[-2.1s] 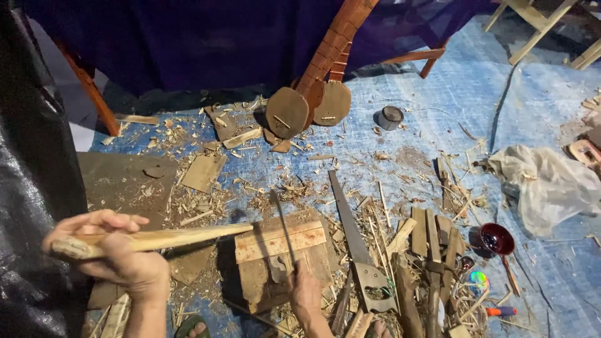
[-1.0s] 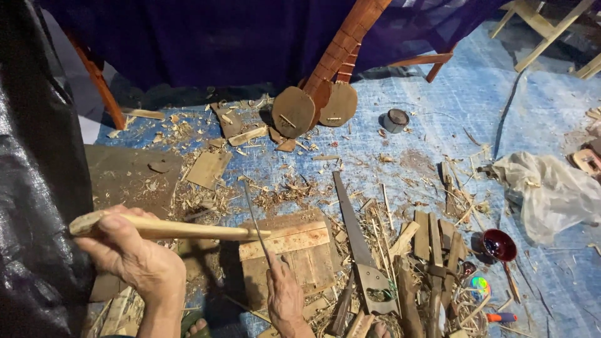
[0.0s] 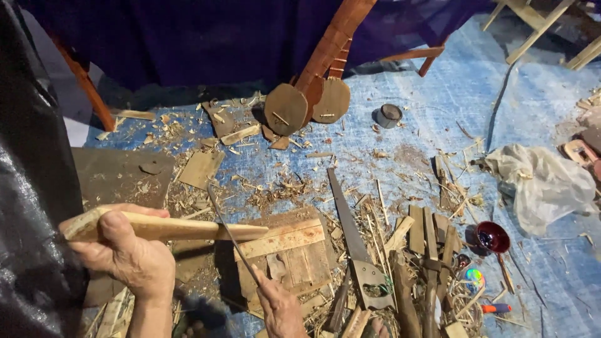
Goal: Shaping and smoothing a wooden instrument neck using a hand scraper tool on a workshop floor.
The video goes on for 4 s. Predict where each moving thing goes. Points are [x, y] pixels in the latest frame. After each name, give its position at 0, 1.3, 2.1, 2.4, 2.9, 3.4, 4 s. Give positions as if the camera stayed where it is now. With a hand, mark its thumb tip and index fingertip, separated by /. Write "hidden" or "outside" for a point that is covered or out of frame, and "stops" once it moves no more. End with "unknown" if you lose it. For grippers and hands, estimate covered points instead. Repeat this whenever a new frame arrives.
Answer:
long pale wooden instrument neck: [171, 228] [175, 236] [166, 241] [166, 237] [175, 229] [174, 224] [166, 222]
curved hooked scraper knife: [236, 246] [289, 243] [262, 245] [261, 241] [277, 239] [253, 246] [256, 244]
left hand: [110, 216]/[100, 217] [76, 235]/[107, 226] [67, 225]/[93, 240] [72, 221]/[96, 232] [90, 236]/[128, 225] [100, 222]/[119, 214] [92, 215]/[112, 209]
right hand: [261, 288]/[252, 269] [293, 269]/[296, 257] [272, 276]/[268, 257] [271, 269]/[267, 251] [278, 265]/[283, 265] [267, 271]/[267, 278] [263, 277]/[267, 272]

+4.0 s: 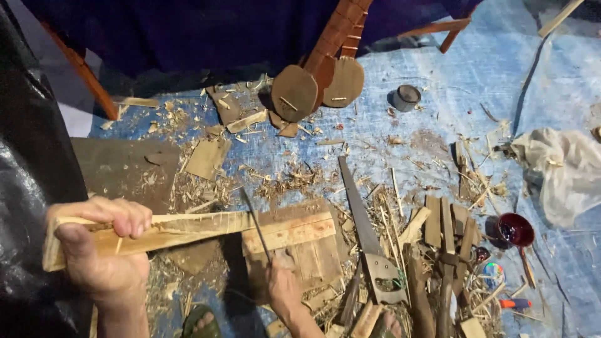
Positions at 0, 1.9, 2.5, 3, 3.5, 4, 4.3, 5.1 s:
long pale wooden instrument neck: [160, 233] [172, 308] [134, 291] [139, 273] [188, 227] [185, 207] [204, 215] [226, 194]
curved hooked scraper knife: [261, 237] [298, 246] stops
left hand: [73, 234]/[100, 220] outside/[16, 239] outside/[33, 250] [92, 274]/[133, 216] [135, 267]/[178, 226] [181, 266]/[233, 226] [193, 245]/[216, 234] [248, 251]/[244, 221]
right hand: [269, 270]/[273, 264] [397, 326]/[386, 318] [355, 318]/[344, 302] unknown

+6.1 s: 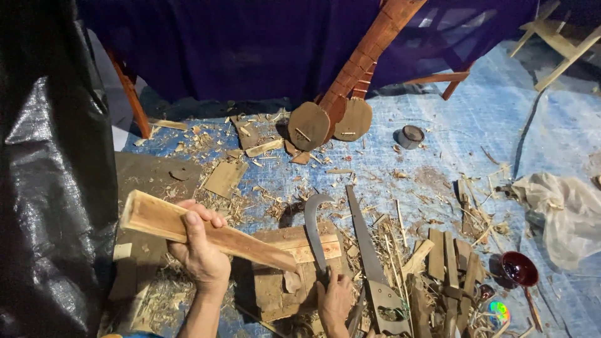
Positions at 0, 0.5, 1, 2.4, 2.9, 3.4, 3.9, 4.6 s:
curved hooked scraper knife: [316, 244] [316, 244] [297, 251] [251, 267] [255, 266] [264, 263] [255, 266] [271, 261]
left hand: [194, 215]/[194, 205] [202, 211]/[202, 196] [168, 220]/[164, 206] [144, 242]/[162, 225] [144, 238]/[161, 223] [142, 243]/[157, 230] [157, 243]/[167, 233] [150, 238]/[160, 226]
right hand: [317, 283]/[332, 266] [318, 278]/[325, 266] [305, 288]/[306, 270] [278, 326]/[275, 302] [281, 323]/[278, 300] [288, 316]/[284, 294] [281, 324]/[276, 299] [290, 313]/[290, 289]

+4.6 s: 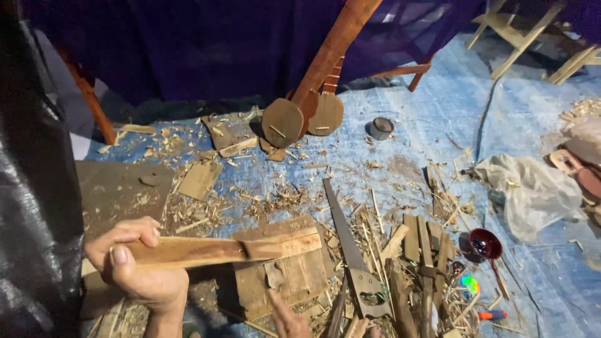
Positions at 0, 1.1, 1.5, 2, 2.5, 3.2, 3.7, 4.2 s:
long pale wooden instrument neck: [191, 252] [199, 253] [197, 252] [205, 254] [211, 255] [229, 259] [233, 260] [221, 252]
curved hooked scraper knife: [252, 263] [253, 263] [226, 272] [289, 241] [288, 243] stops
left hand: [116, 253]/[127, 239] [126, 246]/[133, 236] [124, 247]/[131, 237] [138, 254]/[143, 242] [154, 259]/[155, 246] [188, 268]/[187, 254] [196, 269]/[198, 256] [162, 259]/[165, 238]
right hand: [274, 313]/[273, 289] [271, 317]/[268, 293] [261, 322]/[256, 300] [297, 275]/[297, 258] [257, 258]/[251, 253] [261, 258]/[265, 258] [267, 257]/[271, 258] [296, 270]/[305, 254]

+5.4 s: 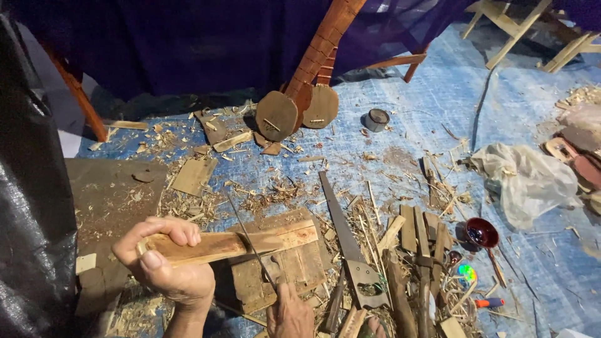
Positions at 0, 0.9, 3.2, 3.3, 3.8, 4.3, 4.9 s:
long pale wooden instrument neck: [214, 246] [216, 247] [139, 278] [156, 281] [338, 246] [258, 273] [191, 231]
curved hooked scraper knife: [253, 246] [262, 259] [284, 217] [284, 217] [284, 217] [284, 217] [292, 230]
left hand: [147, 247]/[157, 231] [143, 251]/[151, 236] outside outside [136, 246]/[136, 219] [262, 219]/[285, 189] [115, 226]/[133, 198]
right hand: [276, 304]/[282, 275] [281, 312]/[284, 313] [272, 264]/[269, 251] [292, 256]/[277, 240] [358, 245]/[336, 235] [293, 262]/[273, 253] [295, 267]/[305, 247]

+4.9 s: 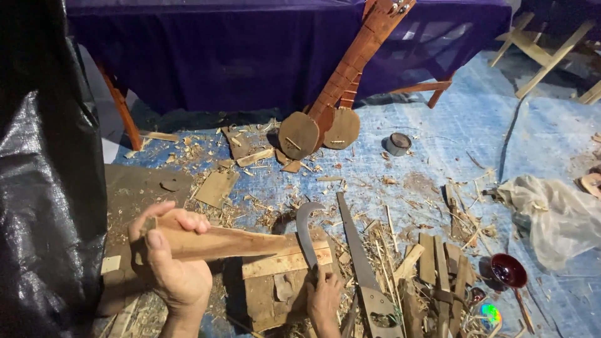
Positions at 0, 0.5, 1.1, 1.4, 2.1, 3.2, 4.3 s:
long pale wooden instrument neck: [218, 242] [223, 242] [222, 255] [221, 257] [224, 259] [228, 252] [241, 247]
curved hooked scraper knife: [308, 247] [307, 243] [221, 259] [223, 265] [253, 274] [276, 251] [289, 246]
left hand: [154, 233]/[170, 208] [158, 231]/[176, 208] [157, 248]/[171, 231] [160, 251]/[175, 232] [157, 256]/[184, 260] [174, 259]/[164, 207] [249, 245]/[220, 239]
right hand: [309, 285]/[320, 266] [308, 279]/[309, 252] [257, 306]/[262, 315] [258, 308]/[265, 321] [273, 307]/[276, 318] [290, 301]/[288, 294] [290, 298]/[282, 301]

